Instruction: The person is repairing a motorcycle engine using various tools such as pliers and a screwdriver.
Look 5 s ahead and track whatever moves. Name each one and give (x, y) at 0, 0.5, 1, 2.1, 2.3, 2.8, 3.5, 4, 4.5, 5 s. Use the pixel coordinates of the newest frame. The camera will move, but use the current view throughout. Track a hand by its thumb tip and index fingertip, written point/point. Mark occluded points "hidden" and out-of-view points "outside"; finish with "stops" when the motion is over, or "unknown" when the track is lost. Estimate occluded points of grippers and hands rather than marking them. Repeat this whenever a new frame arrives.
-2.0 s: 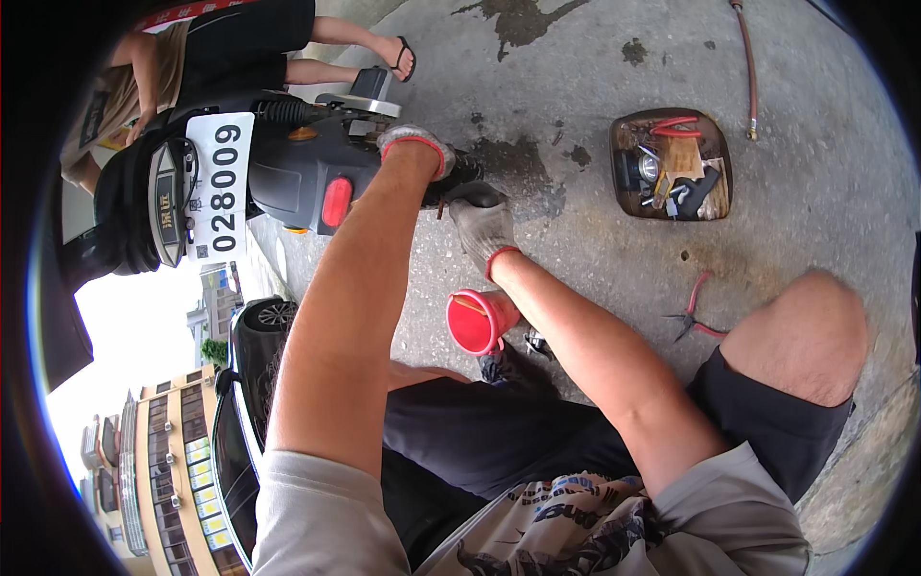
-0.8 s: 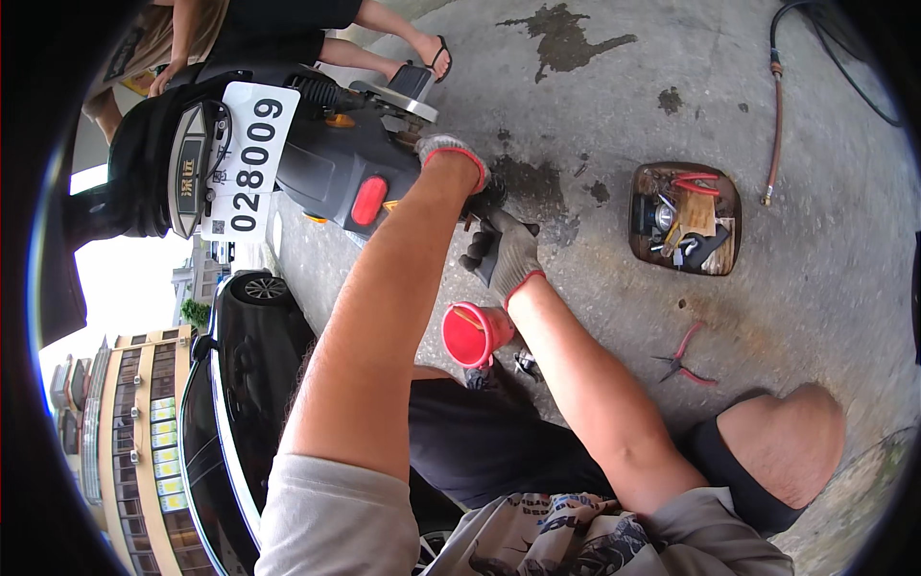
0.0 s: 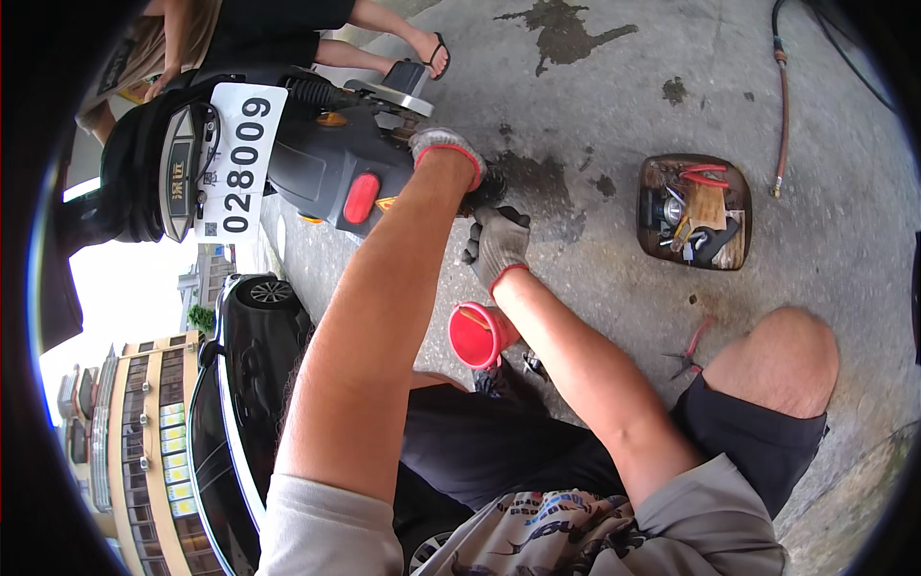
black T-handle tire plug tool: (504, 216) (497, 209) (490, 222) (493, 222) (494, 222) (500, 212) (524, 218) (648, 206) (658, 169) (681, 193)
left hand: (475, 168)/(459, 155) (483, 167)/(462, 155) (474, 162)/(466, 151) (500, 202)/(505, 198) (480, 225)/(453, 235) (452, 178)/(439, 185) (458, 182)/(442, 188) (443, 194)/(429, 199) (439, 224)/(443, 212) (454, 292)/(433, 281)
right hand: (477, 207)/(482, 216) (472, 202)/(476, 210) (490, 190)/(479, 201) (487, 209)/(483, 200) (474, 231)/(483, 217) (475, 218)/(473, 211) (490, 222)/(494, 211) (619, 219)/(628, 208) (660, 181)/(657, 156) (700, 222)/(683, 193)

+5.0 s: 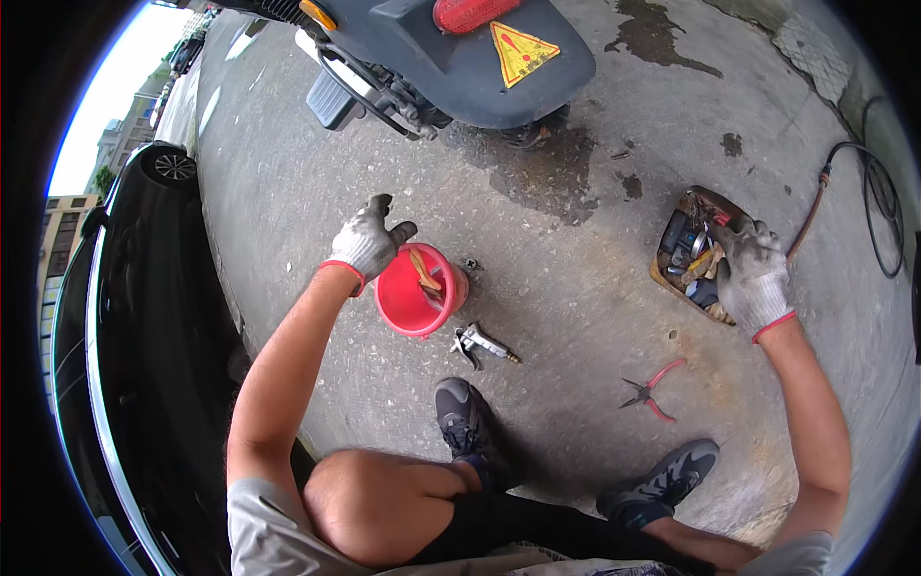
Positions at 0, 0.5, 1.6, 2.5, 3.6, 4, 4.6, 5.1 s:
small red plastic bucket: (420, 289) (483, 313) (523, 305) (410, 284) (407, 292) stops
wooden-handled brush: (424, 275) (488, 281) (610, 134) (422, 272) stops
black T-handle tire plug tool: (728, 238) (714, 293) stops
left hand: (410, 226)/(384, 201) (444, 297)/(448, 271) (482, 296)/(485, 271) (378, 280)/(378, 260) (530, 152)/(501, 109) (542, 152)/(517, 126) (500, 169)/(480, 127) (519, 281)/(525, 255)
right hand: (730, 271)/(724, 238) (494, 285)/(500, 240) (671, 130)/(666, 144) (566, 272)/(562, 269) (519, 99)/(532, 54) (511, 105)/(533, 59) (707, 170)/(710, 154) (754, 269)/(750, 252)

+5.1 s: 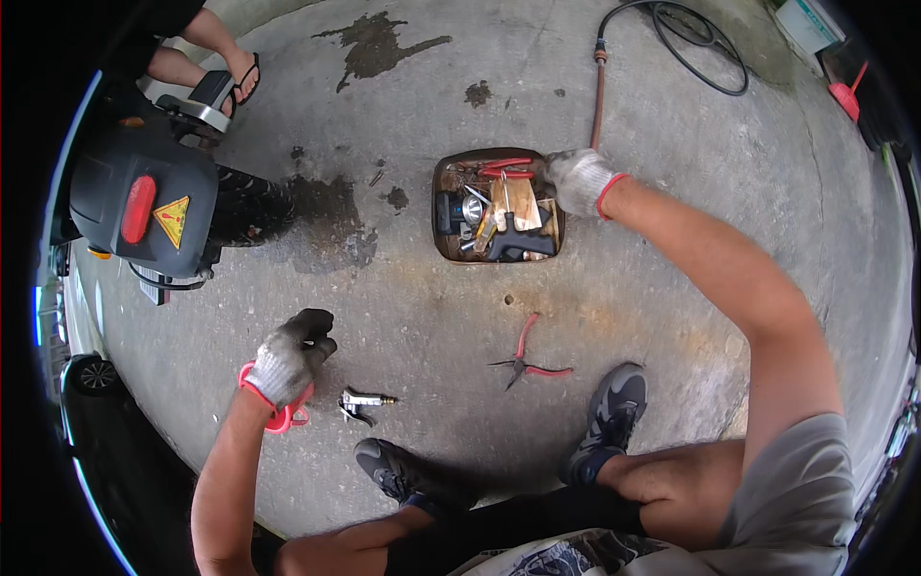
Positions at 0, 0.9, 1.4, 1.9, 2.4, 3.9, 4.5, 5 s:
black T-handle tire plug tool: (512, 239) (544, 181) (569, 159) (573, 160) (550, 180) hidden hidden hidden
flat metal cutting blade: hidden hidden hidden hidden hidden (411, 223) (287, 185) hidden
left hand: (325, 345)/(324, 320) (482, 241)/(474, 230) (502, 207)/(497, 180) (495, 238)/(492, 239) (510, 240)/(502, 236) (367, 249)/(371, 250) (264, 229)/(276, 213) (267, 230)/(275, 222)
right hand: (560, 188)/(548, 175) (562, 201)/(567, 177) (581, 173)/(583, 159) (584, 172)/(588, 160) (565, 192)/(570, 177) (422, 227)/(403, 219) (296, 180)/(281, 172) (295, 182)/(275, 173)

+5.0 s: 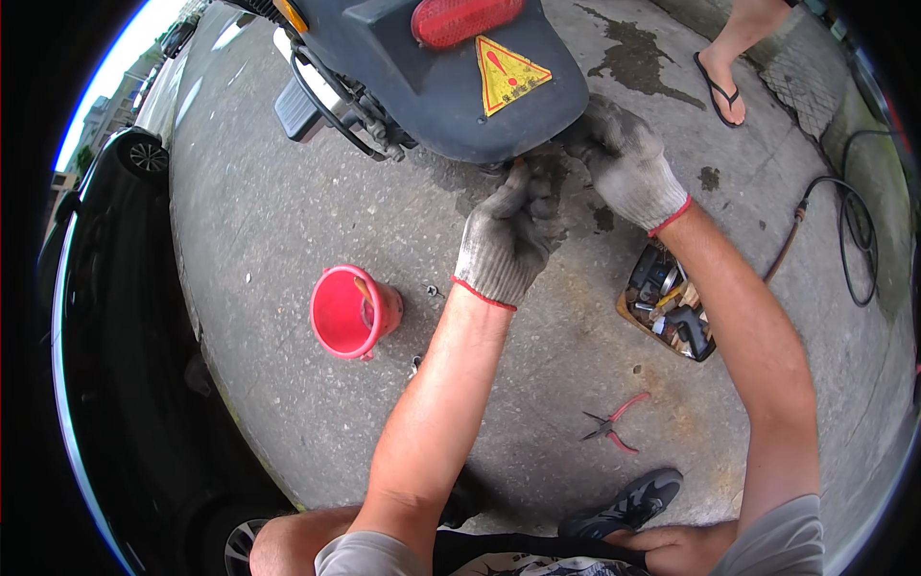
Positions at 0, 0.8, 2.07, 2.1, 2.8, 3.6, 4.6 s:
flat metal cutting blade: hidden hidden hidden hidden hidden (620, 205) (729, 310)
left hand: (512, 166)/(528, 167) (514, 169)/(532, 169) (516, 172)/(530, 169) (516, 172)/(529, 170) (517, 166)/(528, 175) (580, 253)/(578, 262) (653, 304)/(650, 293)
right hand: (574, 146)/(560, 120) (574, 161)/(537, 127) (577, 177)/(556, 131) (577, 178)/(557, 132) (573, 169)/(556, 132) (644, 234)/(641, 208) (746, 292)/(735, 283)

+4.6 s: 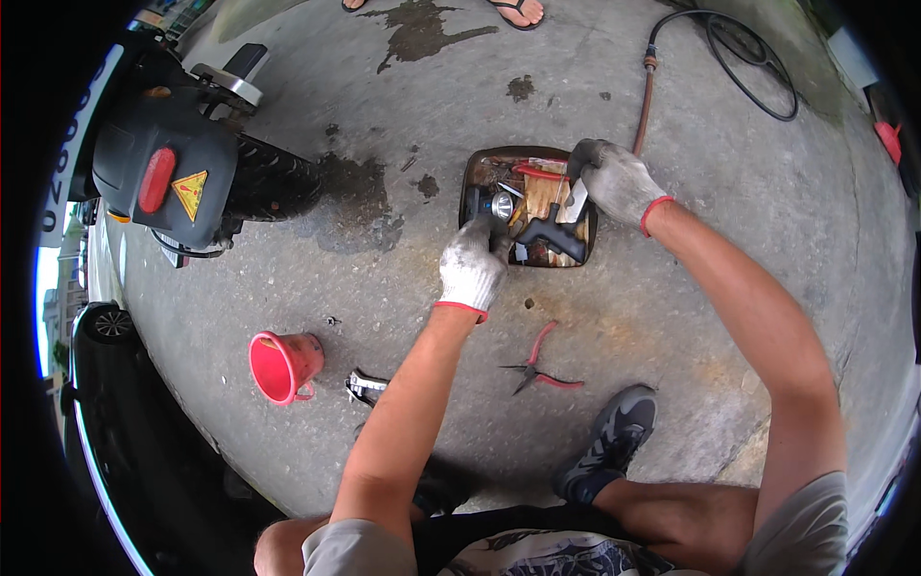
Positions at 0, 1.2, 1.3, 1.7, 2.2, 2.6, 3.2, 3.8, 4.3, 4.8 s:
wooden-handled brush: (271, 346) (271, 346) (271, 346) (271, 346) (271, 346) (271, 346) hidden hidden (280, 381) (264, 405)
dark tool tray with tools: (528, 206) (528, 206) (528, 206) (528, 206) (528, 206) (528, 206) (528, 206) (528, 206) (531, 209) (539, 255)
red-handled needle-nose pliers: (532, 370) (532, 370) (532, 370) (524, 374) (533, 359) (564, 238) (549, 195) stops
silver air inflator gun: (366, 386) (366, 386) (366, 386) (366, 386) (380, 386) (379, 386) (494, 266) (520, 209) stops
flat metal cutting blade: (576, 199) (515, 179) (517, 182) (517, 182) (517, 182) (517, 182) hidden hidden hidden hidden
left hand: (503, 236)/(497, 227) (330, 331)/(330, 316) (331, 333)/(329, 318) (357, 356)/(347, 337) (374, 381)/(375, 375) (378, 403)/(368, 377) (496, 251)/(482, 251) (310, 303)/(320, 298) (269, 383)/(266, 388) (257, 385)/(255, 396)
right hand: (591, 170)/(579, 168) (545, 209)/(535, 200) (545, 208)/(535, 198) (541, 374)/(520, 355) (548, 360)/(537, 347) (558, 233)/(565, 212) (610, 191)/(605, 185) (598, 227)/(601, 237) (587, 232)/(588, 237) (595, 283)/(602, 275)

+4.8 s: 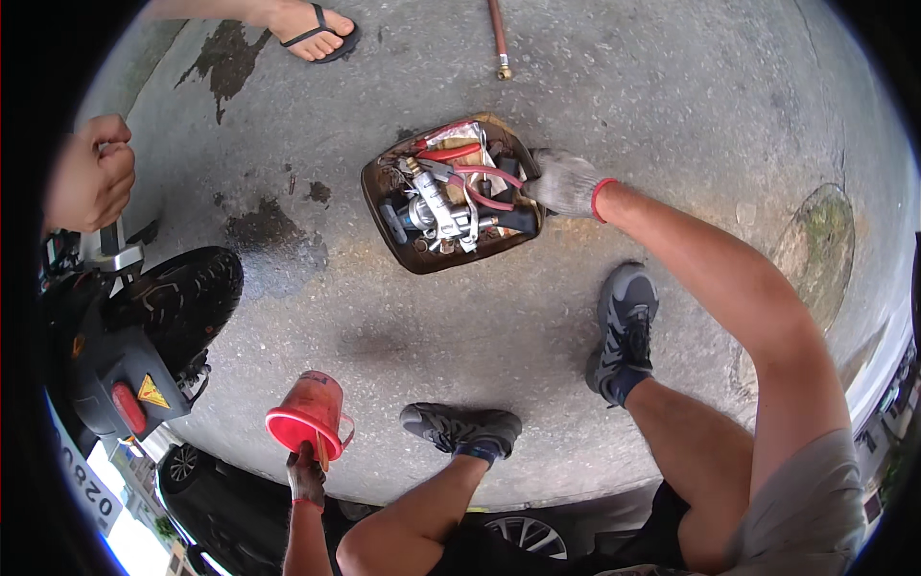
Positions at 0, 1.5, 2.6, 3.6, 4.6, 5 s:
right hand: (525, 189)/(531, 173) (890, 439)/(891, 423) unknown

